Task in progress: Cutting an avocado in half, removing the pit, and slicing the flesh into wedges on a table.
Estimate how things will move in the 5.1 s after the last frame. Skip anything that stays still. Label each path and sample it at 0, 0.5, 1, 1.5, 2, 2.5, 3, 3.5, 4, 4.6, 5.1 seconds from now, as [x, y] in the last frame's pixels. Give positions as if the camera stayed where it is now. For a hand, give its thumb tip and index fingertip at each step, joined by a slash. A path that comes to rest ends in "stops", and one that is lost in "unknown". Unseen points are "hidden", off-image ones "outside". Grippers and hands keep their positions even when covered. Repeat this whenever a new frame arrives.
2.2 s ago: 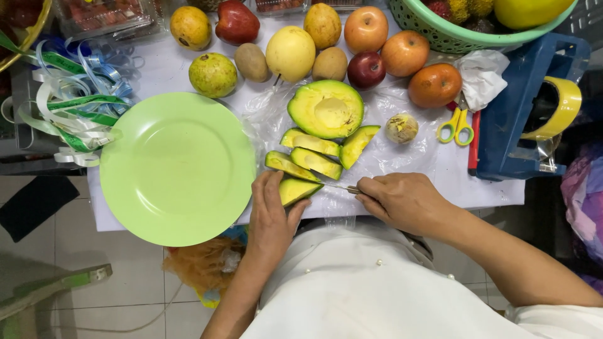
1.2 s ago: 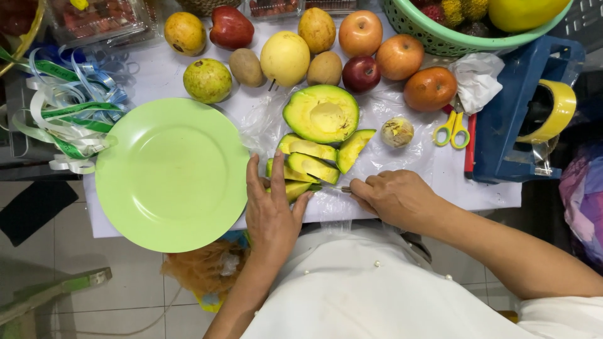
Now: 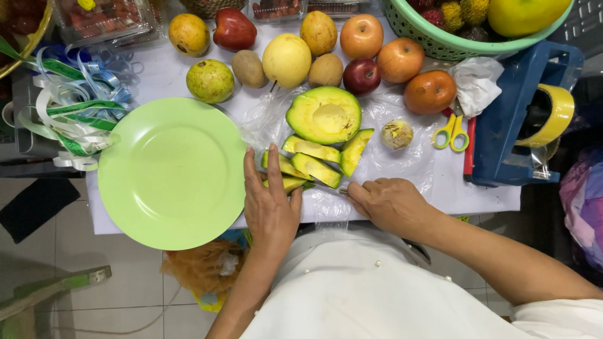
small knife: [337, 191] [341, 193] [338, 193] [338, 194] [339, 195] [341, 195] [369, 182] [354, 163] [378, 153] [403, 150] [394, 161]
thick avocado wedge: [291, 185] [284, 189] [283, 191] [285, 191] [286, 193] [280, 192] [284, 187] [325, 181] [356, 173] [294, 167] [171, 150]
left hand: [298, 188]/[272, 143] [290, 197]/[260, 161] [294, 197]/[256, 161] [296, 199]/[257, 163] [290, 198]/[257, 163] [275, 196]/[262, 169] [287, 197]/[280, 163] [329, 195]/[319, 157] [354, 186]/[342, 152] [289, 182]/[277, 150] [167, 161]/[155, 144]
right hand: [352, 198]/[359, 196] [357, 201]/[368, 202] [353, 204]/[365, 206] [351, 205]/[363, 208] [351, 206]/[363, 208] [358, 208]/[369, 211] [382, 204]/[372, 188] [364, 185]/[351, 174] [386, 177]/[372, 163] [403, 174]/[396, 160] [395, 177]/[388, 166]

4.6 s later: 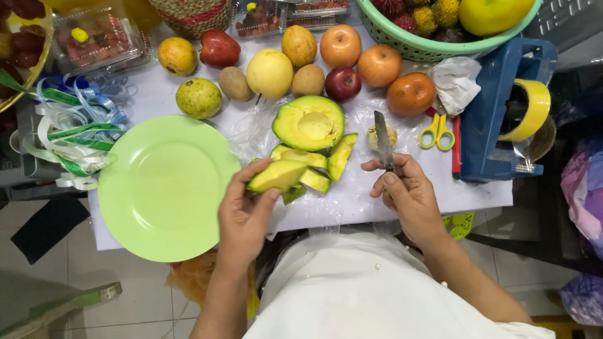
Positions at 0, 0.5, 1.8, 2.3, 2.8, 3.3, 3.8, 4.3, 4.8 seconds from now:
small knife: [385, 153] [378, 164] [337, 208] [327, 201] [320, 200] [317, 200] [317, 204] [326, 204] [313, 194]
thick avocado wedge: [278, 175] [164, 165] [153, 175] stops
slender avocado wedge: [263, 175] [263, 175] [263, 175] [263, 175] [269, 178] [268, 180] [261, 185] [265, 190] [266, 187]
left hand: [273, 190]/[260, 160] [160, 176]/[148, 161] [239, 190]/[226, 168] [256, 177]/[247, 159] [268, 180]/[258, 163] [263, 183]/[251, 165] [255, 190]/[244, 164] [266, 192]/[257, 171] [267, 184]/[258, 166]
right hand: [387, 176]/[380, 162] [379, 179]/[372, 169] [358, 218]/[347, 204] [344, 210]/[336, 199] [341, 210]/[330, 202] [339, 211]/[328, 202] [339, 214]/[325, 203] [343, 210]/[328, 199] [333, 202]/[319, 195]

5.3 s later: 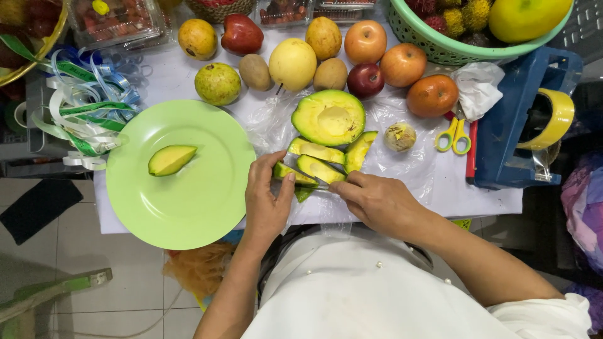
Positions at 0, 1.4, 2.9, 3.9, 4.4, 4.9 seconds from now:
small knife: [326, 188] [330, 190] [350, 189] [359, 177] [361, 176] [373, 158]
slender avocado wedge: [295, 175] [295, 176] [304, 182] [323, 156] [338, 158] [342, 162]
green avocado peel scrap: [303, 193] [303, 193] [303, 193] [355, 150] [375, 147] [379, 152]
left hand: [289, 174]/[283, 152] [298, 175]/[279, 147] [293, 192]/[290, 173] [321, 170]/[302, 154] [341, 171]/[329, 154] [348, 174]/[342, 162]
right hand: [348, 198]/[337, 191] [358, 206]/[340, 195] [384, 198]/[361, 188] [365, 190]/[339, 165] [367, 178]/[365, 150] [380, 177]/[379, 144]

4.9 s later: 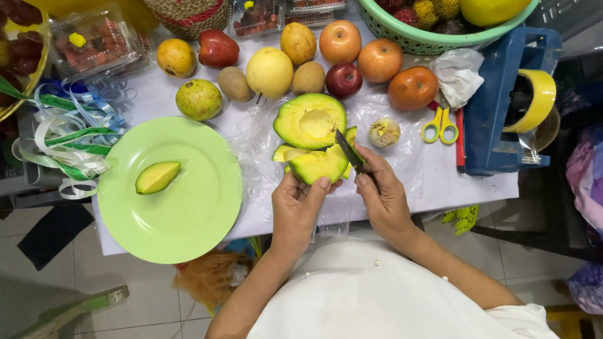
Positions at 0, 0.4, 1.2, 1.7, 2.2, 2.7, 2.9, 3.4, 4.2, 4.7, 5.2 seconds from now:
small knife: [354, 158] [352, 151] [380, 126] [371, 130] [372, 132] [376, 134] [371, 134] [376, 135] [374, 137] [360, 178] [345, 189]
slender avocado wedge: [320, 166] [317, 160] [256, 172] [161, 206] [138, 203] [118, 207] stops
green avocado peel scrap: [354, 153] [352, 145] [367, 109] stops
left hand: [329, 177]/[324, 165] [328, 168]/[325, 158] [268, 189]/[253, 167] [171, 216]/[159, 204] [143, 214]/[131, 196] [151, 214]/[105, 184] [184, 186]/[152, 155] [179, 173]/[180, 170] [145, 169]/[151, 177] [268, 197]/[256, 176] [307, 182]/[278, 164]
right hand: [363, 177]/[359, 144] [363, 162]/[356, 134] [393, 138]/[393, 104] [384, 148]/[377, 126] [387, 150]/[380, 132] [388, 152]/[382, 134] [384, 148]/[377, 134] [389, 148]/[383, 131] [386, 149]/[381, 133] [362, 189]/[358, 174] [347, 203]/[342, 192]

